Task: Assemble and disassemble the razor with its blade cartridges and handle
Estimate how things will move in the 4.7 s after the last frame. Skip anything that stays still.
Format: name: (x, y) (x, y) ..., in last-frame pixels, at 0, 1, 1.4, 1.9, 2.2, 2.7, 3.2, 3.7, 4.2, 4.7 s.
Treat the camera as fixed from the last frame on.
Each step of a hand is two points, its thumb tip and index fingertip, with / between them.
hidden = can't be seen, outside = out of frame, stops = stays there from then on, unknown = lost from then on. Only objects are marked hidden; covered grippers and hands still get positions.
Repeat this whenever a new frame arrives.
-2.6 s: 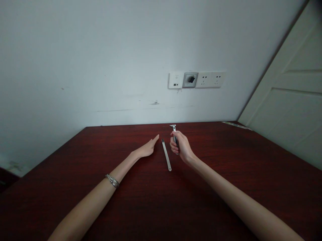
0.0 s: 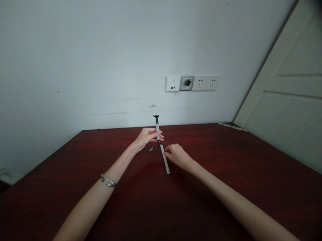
grey and black razor handle: (157, 128) (156, 127) (162, 132) (164, 135) (165, 136) (164, 136) (164, 135) (163, 134) (161, 133) (160, 133)
white toothbrush: (165, 158) (174, 133) (184, 119) (183, 126) (183, 126) (179, 128) (182, 123) (174, 128) (176, 125) (171, 128)
left hand: (162, 133)/(162, 133) (160, 132)/(162, 132) (164, 137)/(165, 134) (166, 140)/(166, 140) (166, 141)/(166, 141) (166, 140)/(166, 141) (169, 140)/(167, 140) (167, 138)/(165, 138) (165, 138)/(163, 137) (164, 137)/(162, 137)
right hand: (166, 151)/(166, 154) (177, 137)/(175, 137) (190, 123)/(185, 121) (190, 129)/(183, 126) (190, 129)/(183, 126) (188, 131)/(181, 127) (188, 127)/(181, 124) (181, 130)/(175, 125) (179, 129)/(174, 124) (177, 131)/(171, 126)

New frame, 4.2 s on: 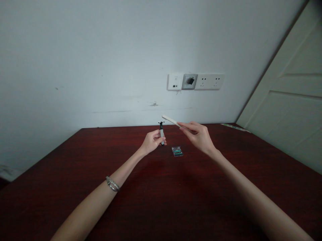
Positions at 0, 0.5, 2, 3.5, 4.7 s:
white toothbrush: (179, 125) (174, 129) (175, 128) (188, 124) (185, 126)
right hand: (181, 130)/(176, 124) (179, 132)/(173, 126) (180, 133)/(175, 126) (193, 127)/(187, 122) (191, 129)/(184, 126)

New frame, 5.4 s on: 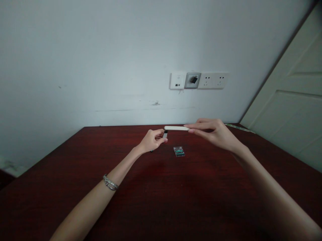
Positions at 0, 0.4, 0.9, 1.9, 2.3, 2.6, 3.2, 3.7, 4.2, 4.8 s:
white toothbrush: (186, 129) (192, 121) (186, 127) (180, 130) (183, 129) (179, 130) (183, 126) (183, 127) (178, 134) (179, 132)
left hand: (167, 140)/(166, 140) (168, 140)/(169, 133) (167, 137)/(165, 132) (169, 133)/(168, 136) (167, 133)/(166, 136) stops
right hand: (193, 130)/(186, 127) (195, 125)/(189, 119) (191, 130)/(185, 128) (183, 130)/(180, 129) (184, 129)/(181, 128) (182, 130)/(179, 128) (184, 129)/(181, 127) (185, 127)/(183, 132) (181, 133)/(176, 135) (182, 132)/(177, 133)

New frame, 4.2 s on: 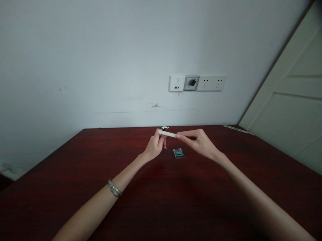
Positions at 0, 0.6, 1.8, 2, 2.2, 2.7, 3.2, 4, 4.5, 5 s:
white toothbrush: (177, 136) (178, 134) (181, 135) (184, 130) (181, 134) (183, 133) (184, 130) (185, 130) (183, 132) (179, 134)
right hand: (180, 135)/(175, 137) (181, 135)/(176, 135) (182, 135)/(178, 135) (184, 133)/(179, 132) (183, 134)/(179, 134) (185, 133)/(180, 132) (186, 132)/(181, 131) (185, 132)/(181, 131) (183, 134)/(179, 133) (182, 135)/(177, 133)

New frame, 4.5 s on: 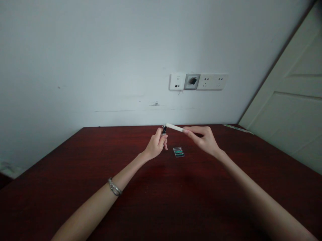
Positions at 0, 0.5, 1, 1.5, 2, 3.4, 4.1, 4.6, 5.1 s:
right hand: (184, 133)/(179, 132) (183, 134)/(178, 132) (183, 134)/(177, 132) (185, 132)/(179, 131) (183, 134)/(178, 133) (182, 135)/(177, 133) (185, 130)/(181, 129) (184, 130)/(179, 132) (189, 127)/(186, 129)

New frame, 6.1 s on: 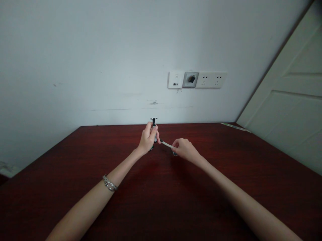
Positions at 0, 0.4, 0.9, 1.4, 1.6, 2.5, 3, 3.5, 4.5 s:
white toothbrush: (174, 148) (171, 156) (166, 159) (166, 156) (165, 155) (167, 161) stops
right hand: (174, 148)/(173, 149) (169, 155)/(170, 155) (164, 157)/(166, 159) (165, 159)/(166, 157) (164, 158)/(165, 157) (179, 147)/(177, 147) (179, 149)/(175, 149) stops

